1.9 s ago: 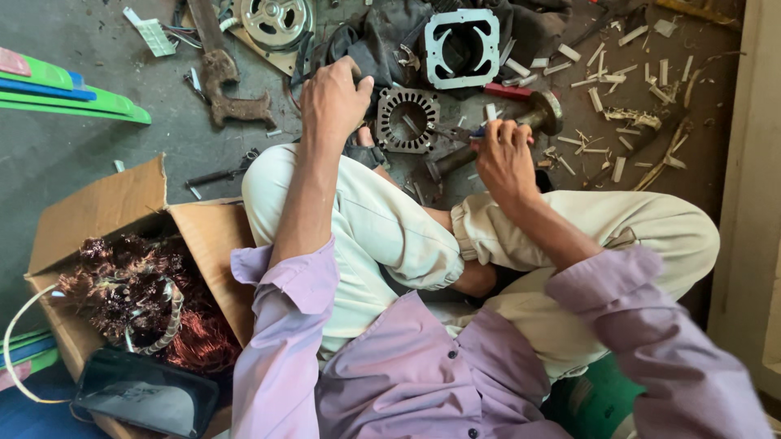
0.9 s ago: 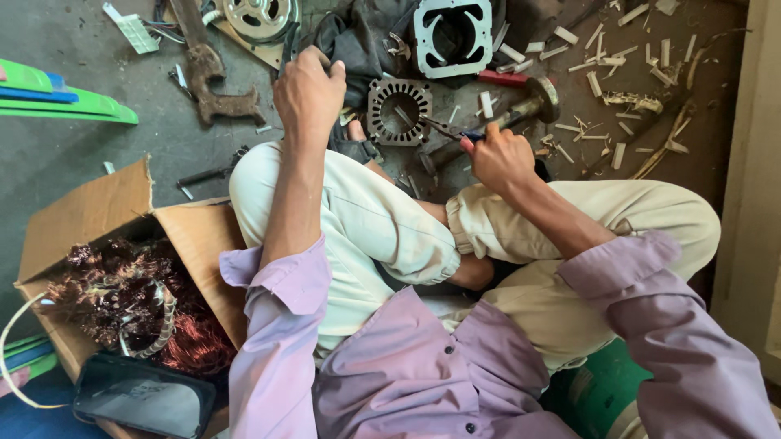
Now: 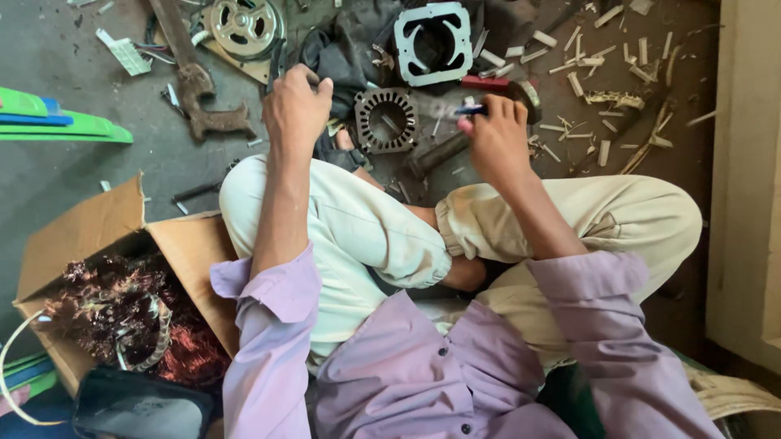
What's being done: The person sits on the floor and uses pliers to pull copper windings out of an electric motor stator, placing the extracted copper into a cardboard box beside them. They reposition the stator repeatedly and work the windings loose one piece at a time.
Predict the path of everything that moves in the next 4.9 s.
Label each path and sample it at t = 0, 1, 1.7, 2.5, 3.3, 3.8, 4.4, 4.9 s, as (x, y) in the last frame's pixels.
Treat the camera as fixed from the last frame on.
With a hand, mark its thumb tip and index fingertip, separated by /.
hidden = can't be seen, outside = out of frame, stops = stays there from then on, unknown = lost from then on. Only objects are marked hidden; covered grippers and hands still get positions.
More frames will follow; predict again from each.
pliers with red and blue handles: (461, 111) (451, 125) (468, 133) (481, 95) (446, 149) (446, 157) (448, 157) (445, 151)
right hand: (468, 126)/(476, 123) (462, 134)/(486, 117) (464, 126)/(477, 125) (482, 97)/(463, 105) (457, 160)/(466, 159) (460, 169)/(469, 168) (458, 171)/(475, 173) (452, 160)/(466, 166)

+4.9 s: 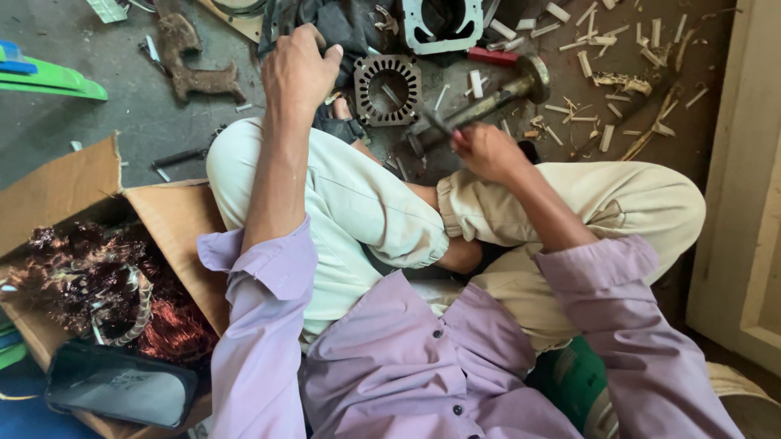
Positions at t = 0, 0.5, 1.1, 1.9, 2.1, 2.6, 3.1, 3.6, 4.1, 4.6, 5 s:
pliers with red and blue handles: (444, 128) (456, 99) (491, 76) (497, 85) (451, 103) (466, 115) (640, 82) (687, 91) stops
flanged steel shaft tool: (481, 107) (481, 107) (481, 107) (481, 107) (481, 107) (481, 107) (481, 107) (517, 94) (474, 72) (413, 39) (370, 28)
left hand: (338, 48)/(318, 46) (334, 50)/(315, 50) (334, 52)/(314, 50) (327, 47)/(308, 51) (319, 47)/(300, 49) (330, 47)/(311, 51) (423, 114)/(414, 109) (476, 142)/(474, 124) outside outside outside
right hand: (452, 138)/(465, 146) (458, 117)/(460, 99) (459, 102)/(469, 108) (471, 109)/(468, 112) (450, 108)/(463, 113) (477, 124)/(493, 128) (620, 80)/(582, 91) (477, 102)/(467, 112) (624, 125)/(612, 124) (516, 103)/(515, 113) (732, 128)/(718, 135)

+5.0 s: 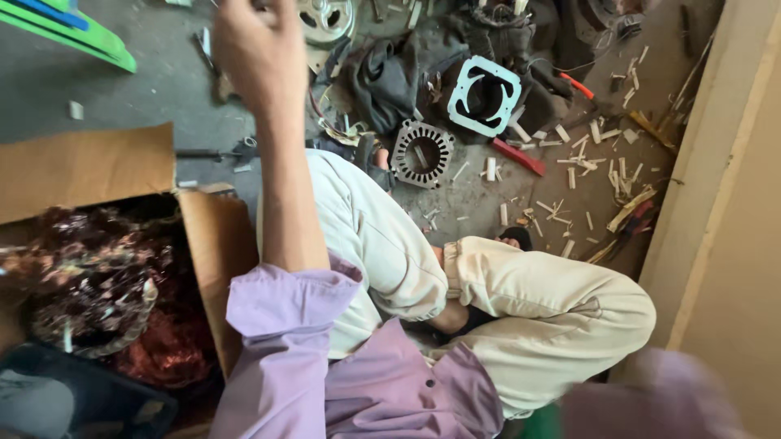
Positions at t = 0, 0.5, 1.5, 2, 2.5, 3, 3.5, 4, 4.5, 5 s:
flanged steel shaft tool: (507, 151) (474, 132) (467, 141) (608, 211) (735, 212) (501, 190) outside (498, 162) (721, 261) (458, 169)
left hand: outside/(272, 1) (353, 13)/(338, 11) (381, 20)/(367, 28) (405, 30)/(392, 40) (400, 15)/(385, 28) outside (393, 4)/(382, 11) (363, 10)/(357, 14) (361, 1)/(354, 5) (377, 25)/(371, 25)
right hand: (676, 267)/(665, 270) (460, 187)/(465, 190) (466, 180)/(474, 177) (589, 238)/(589, 251) (521, 182)/(525, 189) (480, 208)/(488, 214) outside/(756, 260) (459, 201)/(459, 202) (736, 266)/(710, 267) (434, 214)/(437, 215)

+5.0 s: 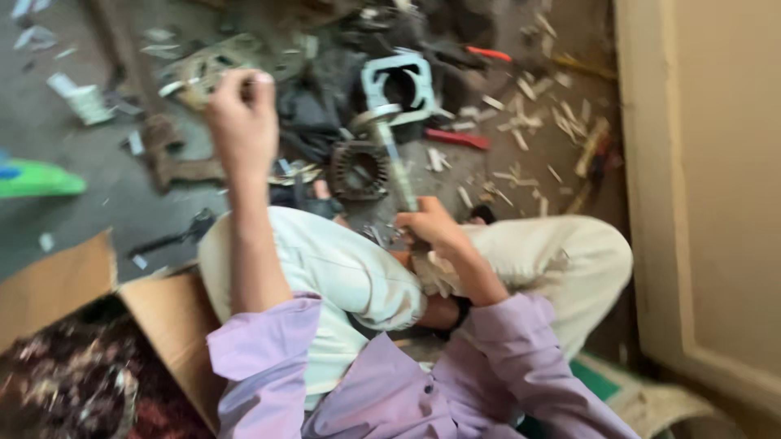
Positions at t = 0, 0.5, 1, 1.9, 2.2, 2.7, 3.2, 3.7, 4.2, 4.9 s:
flanged steel shaft tool: (397, 171) (423, 165) (434, 182) (449, 171) (443, 168) stops
left hand: (262, 75)/(260, 76) (277, 93)/(270, 92) (312, 134)/(299, 122) (317, 141)/(303, 129) (318, 142)/(304, 130) (321, 142)/(306, 129) (323, 141)/(307, 128) (332, 144)/(317, 132) (342, 138)/(326, 124) (346, 137)/(332, 133)
right hand: (401, 218)/(404, 219) (397, 215)/(402, 216) (396, 201)/(395, 203) (449, 184)/(427, 178) (448, 182)/(427, 180) (448, 183)/(431, 181) (449, 184)/(435, 183) (521, 107)/(519, 113) outside outside

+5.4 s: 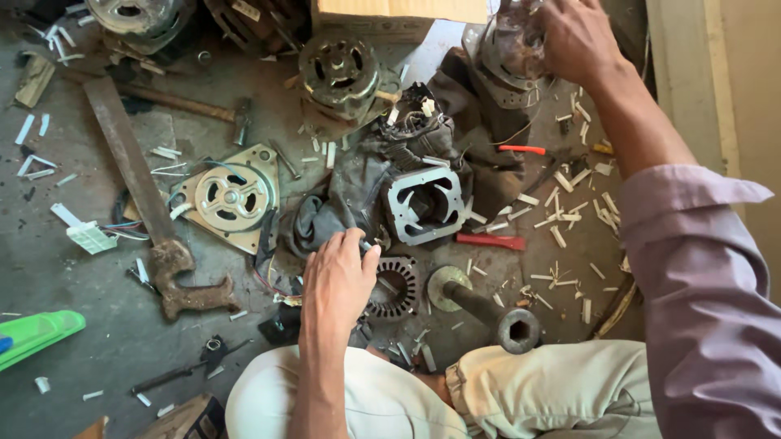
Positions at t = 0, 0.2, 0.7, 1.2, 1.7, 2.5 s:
left hand: (374, 248)/(358, 236) (374, 246)/(358, 231) (373, 241)/(355, 226) (373, 241)/(355, 226) (372, 243)/(354, 226) (366, 237)/(350, 222)
right hand: (556, 30)/(547, 17) (580, 15)/(573, 9) (537, 18)/(569, 21) (576, 24)/(581, 14) (518, 92)/(520, 88) (548, 72)/(542, 84)

